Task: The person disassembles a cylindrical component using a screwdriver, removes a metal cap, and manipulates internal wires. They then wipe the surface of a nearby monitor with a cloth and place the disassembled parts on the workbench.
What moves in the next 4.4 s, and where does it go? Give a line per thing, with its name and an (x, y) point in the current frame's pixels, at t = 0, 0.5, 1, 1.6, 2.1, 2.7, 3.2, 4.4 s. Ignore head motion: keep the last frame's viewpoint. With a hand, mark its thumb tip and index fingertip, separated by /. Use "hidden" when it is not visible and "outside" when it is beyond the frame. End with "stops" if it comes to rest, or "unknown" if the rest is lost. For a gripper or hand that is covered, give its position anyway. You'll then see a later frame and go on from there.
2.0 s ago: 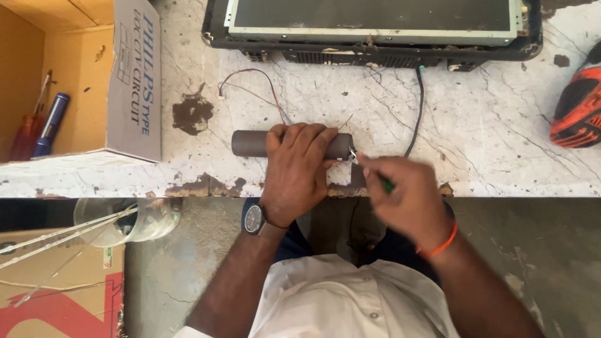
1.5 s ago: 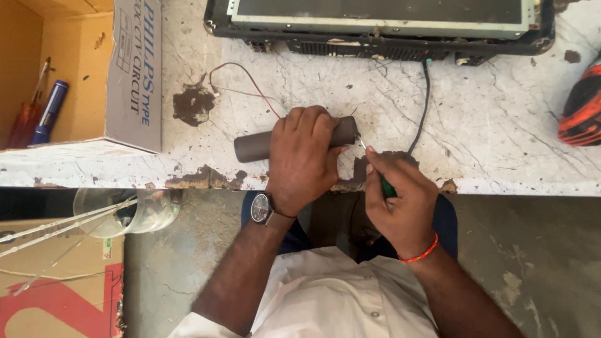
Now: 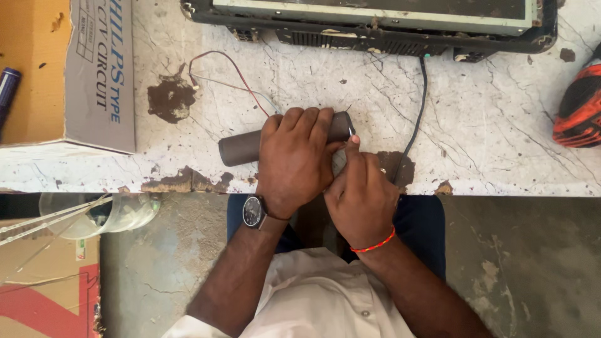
green-handled screwdriver: (360, 163) (369, 159) (361, 157) (369, 150) (397, 139) (383, 180) (371, 173) (375, 158)
left hand: (341, 144)/(327, 108) (339, 145)/(330, 110) (339, 145)/(329, 107) (337, 146)/(329, 108) (333, 158)/(335, 120) (327, 157)/(323, 110) (327, 152)/(326, 121) (323, 156)/(330, 124)
right hand: (349, 168)/(352, 136) (365, 156)/(354, 132) (346, 165)/(351, 129) (361, 146)/(353, 128) (380, 128)/(376, 110) (375, 179)/(370, 154) (365, 172)/(364, 148) (364, 156)/(360, 138)

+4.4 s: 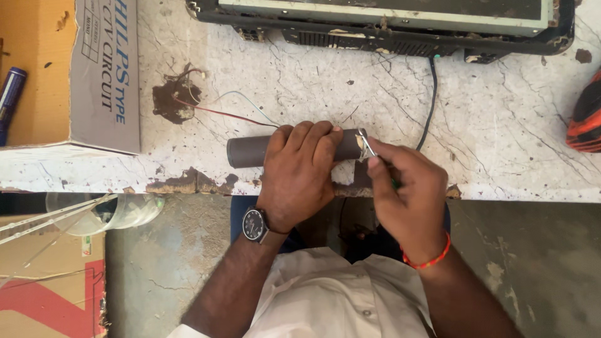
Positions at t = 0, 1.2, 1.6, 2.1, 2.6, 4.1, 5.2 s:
green-handled screwdriver: (383, 164) (380, 163) (436, 114) (418, 105) stops
round metal cap with motor: (363, 145) (365, 139) (369, 144) (371, 139) (365, 148) (368, 147) (363, 157)
left hand: (329, 160)/(338, 128) (338, 163)/(341, 126) (332, 158)/(344, 134) (329, 159)/(344, 126) (334, 161)/(341, 130) (329, 156)/(338, 129) (337, 172)/(338, 131)
right hand: (372, 162)/(368, 144) (370, 159)/(364, 135) (417, 116)/(410, 103) (384, 162)/(377, 115) (366, 164)/(364, 132) (364, 159)/(381, 141) (358, 174)/(368, 150)

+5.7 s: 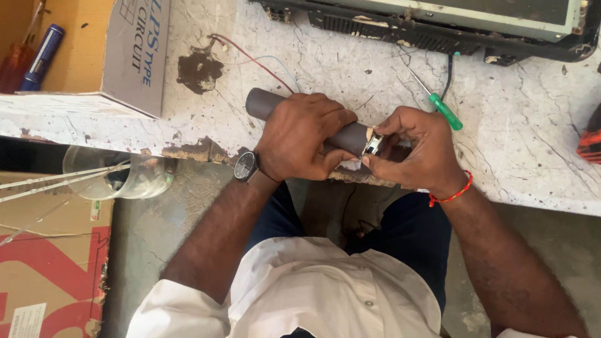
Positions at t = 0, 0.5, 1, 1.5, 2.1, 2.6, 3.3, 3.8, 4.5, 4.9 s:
dark brown cylindrical tube with wires: (308, 122) (285, 102) (284, 100) (275, 99) (259, 105) (271, 101) (282, 102) (291, 99) stops
round metal cap with motor: (374, 145) (385, 151) (392, 132) (400, 128) (401, 130) (426, 122) (494, 140) (502, 141) stops
left hand: (348, 160)/(349, 117) (335, 141)/(326, 100) (340, 124)/(327, 82) (308, 118)/(298, 88) (296, 114)/(256, 96) (308, 112)/(275, 93) (316, 115)/(287, 98) (323, 116)/(296, 99) (326, 117)/(301, 99) (327, 119)/(304, 100)
right hand: (367, 160)/(378, 138) (393, 161)/(385, 138) (392, 152)/(407, 111) (392, 148)/(405, 119) (395, 143)/(407, 116) (429, 145)/(451, 104) (477, 160)/(530, 130) (488, 160)/(534, 129) (493, 155)/(512, 146) (494, 150)/(510, 148)

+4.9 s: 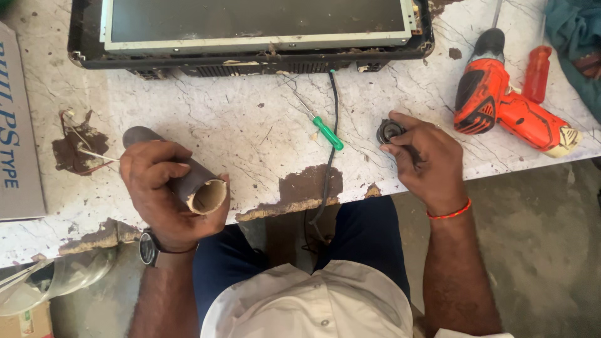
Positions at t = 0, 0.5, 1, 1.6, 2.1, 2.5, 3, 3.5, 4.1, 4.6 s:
dark brown cylindrical tube with wires: (175, 170) (175, 171) (175, 172) (171, 176) (192, 158) (146, 151) (159, 176) (193, 157) (163, 194) (196, 216)
round metal cap with motor: (391, 133) (390, 131) (391, 130) (258, 125) (180, 155) (150, 205) (138, 209) hidden hidden hidden
left hand: (221, 174)/(183, 169) (224, 178)/(185, 170) (221, 175)/(185, 170) (228, 191)/(196, 174) (246, 187)/(238, 163) (231, 180)/(220, 141) (132, 267)/(152, 201) (228, 168)/(208, 143) (224, 191)/(148, 184) (243, 222)/(177, 205)
right hand: (388, 145)/(397, 140) (391, 143)/(400, 144) (377, 143)/(397, 111) (268, 126)/(249, 94) (178, 147)/(146, 134) (140, 199)/(104, 182) (149, 214)/(118, 172) (309, 200)/(310, 179) (300, 203)/(299, 184) (263, 196)/(260, 171)

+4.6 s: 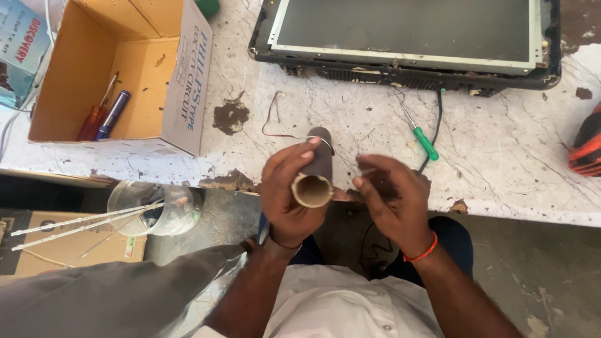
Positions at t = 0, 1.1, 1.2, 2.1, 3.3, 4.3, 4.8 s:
dark brown cylindrical tube with wires: (316, 167) (308, 163) (308, 162) (296, 146) (306, 149) stops
green-handled screwdriver: (418, 131) (418, 131) (418, 131) (418, 131) (414, 143) (376, 178) (375, 181)
left hand: (345, 186)/(309, 152) (285, 148)/(292, 130) (285, 146)/(292, 130) (258, 133)/(265, 130) (350, 157)/(344, 125) (345, 161)/(341, 129) (345, 160)/(341, 129)
right hand: (357, 179)/(362, 158) (338, 186)/(329, 163) (338, 184)/(331, 162) (335, 182)/(345, 147) (406, 140)/(411, 136) (373, 178)/(368, 162) (368, 180)/(368, 165)

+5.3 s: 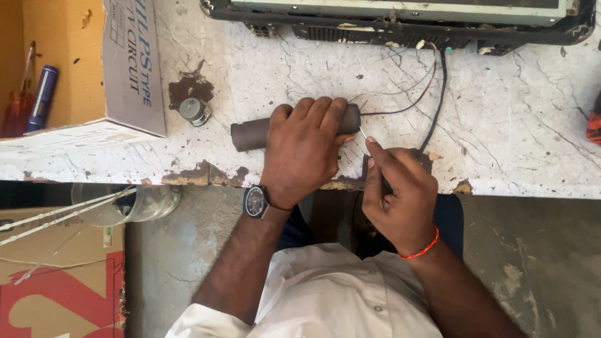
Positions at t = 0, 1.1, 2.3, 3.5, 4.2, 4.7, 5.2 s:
dark brown cylindrical tube with wires: (296, 128) (294, 128) (290, 127) (287, 124) (283, 125) (283, 127) (278, 126)
green-handled screwdriver: (383, 165) (384, 160) (386, 150) (382, 149) (383, 150) (362, 157) (360, 152)
left hand: (348, 136)/(342, 99) (347, 135)/(340, 98) (343, 134)/(337, 100) (338, 132)/(335, 96) (336, 132)/(329, 94) (334, 133)/(329, 96) (329, 130)/(323, 94)
right hand: (376, 165)/(370, 138) (373, 158)/(366, 130) (379, 148)/(364, 128) (367, 149)/(351, 119) (364, 143)/(349, 122) (351, 144)/(345, 123) (349, 139)/(342, 118)

